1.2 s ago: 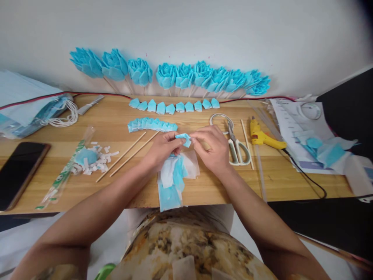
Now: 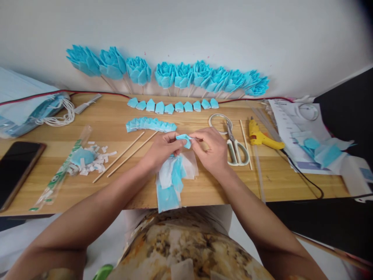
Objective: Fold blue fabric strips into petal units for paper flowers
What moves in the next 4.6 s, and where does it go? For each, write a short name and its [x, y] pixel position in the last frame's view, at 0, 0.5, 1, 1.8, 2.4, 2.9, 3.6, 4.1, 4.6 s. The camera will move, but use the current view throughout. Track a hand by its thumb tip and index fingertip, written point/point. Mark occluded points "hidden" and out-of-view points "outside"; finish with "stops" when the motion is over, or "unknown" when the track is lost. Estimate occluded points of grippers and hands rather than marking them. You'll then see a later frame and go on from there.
small blue and white fabric piece: [185, 139] [184, 138] [184, 139] [186, 143] [190, 139] [193, 137] [191, 137] [189, 138] [187, 137]
left hand: [188, 141]/[179, 148] [189, 140]/[181, 147] [186, 137]/[182, 143] [189, 140]/[183, 147] [187, 134]/[186, 137] [184, 140]/[189, 137] [181, 135]/[184, 129] [181, 138]/[177, 140] [176, 133]/[177, 131]
right hand: [193, 138]/[187, 139] [195, 139]/[184, 138] [197, 138]/[188, 131] [191, 139]/[187, 131] [195, 135]/[195, 137] [198, 132]/[197, 135] [198, 132]/[197, 134] [197, 135]/[196, 137] [197, 135]/[196, 137]

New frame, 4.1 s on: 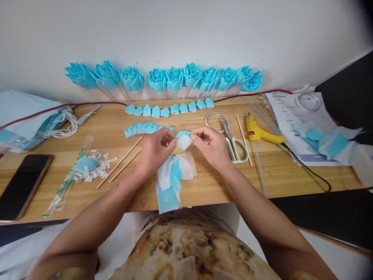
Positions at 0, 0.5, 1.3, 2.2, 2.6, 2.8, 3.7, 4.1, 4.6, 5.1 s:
left hand: [176, 140]/[173, 142] [172, 135]/[173, 133] [176, 139]/[178, 143] [183, 142]/[183, 130] [185, 143]/[181, 142] [185, 141]/[178, 143] [181, 139]/[175, 145] [179, 140]/[175, 145] [180, 137]/[174, 143] [184, 140]/[179, 143]
right hand: [191, 136]/[190, 138] [191, 136]/[190, 138] [188, 138]/[188, 140] [185, 140]/[186, 142] [184, 141]/[185, 143] [185, 140]/[184, 139] [184, 141]/[190, 146] stops

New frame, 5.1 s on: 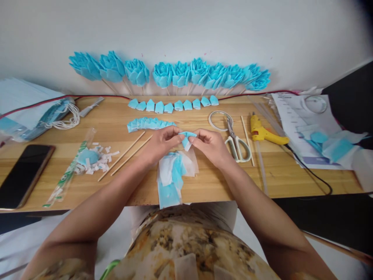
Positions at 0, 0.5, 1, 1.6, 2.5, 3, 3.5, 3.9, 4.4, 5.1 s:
small blue and white fabric piece: [187, 139] [185, 141] [182, 133] [184, 132] [187, 134] [184, 134] [189, 132] [186, 136] stops
left hand: [189, 136]/[182, 139] [189, 137]/[181, 141] [183, 130]/[177, 136] [184, 131]/[179, 137] [183, 132]/[181, 136] [186, 136]/[180, 141] [182, 131]/[181, 133] [182, 132]/[179, 137] [183, 133]/[179, 140] [187, 139]/[182, 141]
right hand: [187, 139]/[191, 144] [186, 140]/[189, 144] [189, 139]/[178, 140] [187, 137]/[190, 135] [189, 137]/[192, 140] [187, 139]/[191, 142] [190, 135]/[199, 141] [187, 140]/[191, 143] stops

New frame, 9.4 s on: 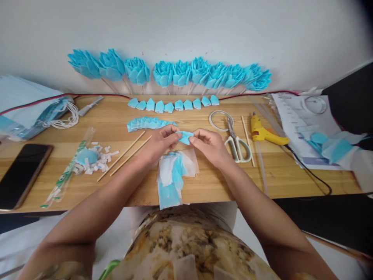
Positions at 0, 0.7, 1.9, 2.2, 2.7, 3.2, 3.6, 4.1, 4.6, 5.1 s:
left hand: [183, 133]/[180, 136] [184, 138]/[177, 143] [183, 138]/[177, 144] [184, 139]/[177, 144] [186, 141]/[178, 145] [185, 138]/[177, 143] [185, 139]/[178, 143] [183, 137]/[176, 142] [185, 139]/[182, 141] [187, 138]/[181, 142]
right hand: [189, 138]/[192, 144] [190, 137]/[190, 141] [233, 120]/[228, 121] [236, 117]/[233, 117] [199, 138]/[192, 140] [194, 136]/[187, 139] [191, 139]/[184, 139] [194, 137]/[185, 132] [185, 141]/[181, 128] [188, 139]/[184, 125]

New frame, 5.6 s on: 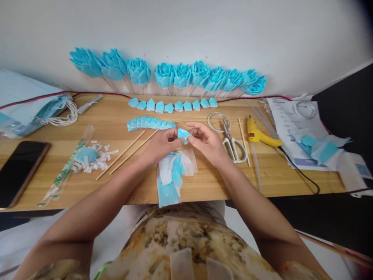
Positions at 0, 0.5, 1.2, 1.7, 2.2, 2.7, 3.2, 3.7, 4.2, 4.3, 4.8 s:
small blue and white fabric piece: [184, 135] [188, 131] [188, 132] [187, 134] [186, 133] [185, 136] [182, 136] [182, 136] [195, 139] hidden hidden
white-handled scissors: [231, 145] [231, 145] [231, 145] [231, 145] [231, 145] [231, 145] [231, 145] [231, 146] [328, 164] [330, 170] [332, 186]
left hand: [187, 139]/[181, 142] [184, 133]/[182, 128] [186, 138]/[181, 136] [188, 139]/[184, 137] [184, 134]/[181, 131] [182, 134]/[178, 137] [180, 133]/[176, 137] [178, 133]/[176, 141] [198, 134]/[185, 144] [215, 134]/[207, 142] [222, 129]/[223, 130]
right hand: [188, 138]/[185, 126] [192, 135]/[189, 122] [191, 137]/[189, 124] [189, 139]/[186, 124] [189, 138]/[185, 125] [188, 141]/[183, 126] [227, 137]/[221, 128] [229, 148]/[231, 141] [313, 162]/[289, 144] [319, 172]/[295, 147] [358, 212]/[288, 163]

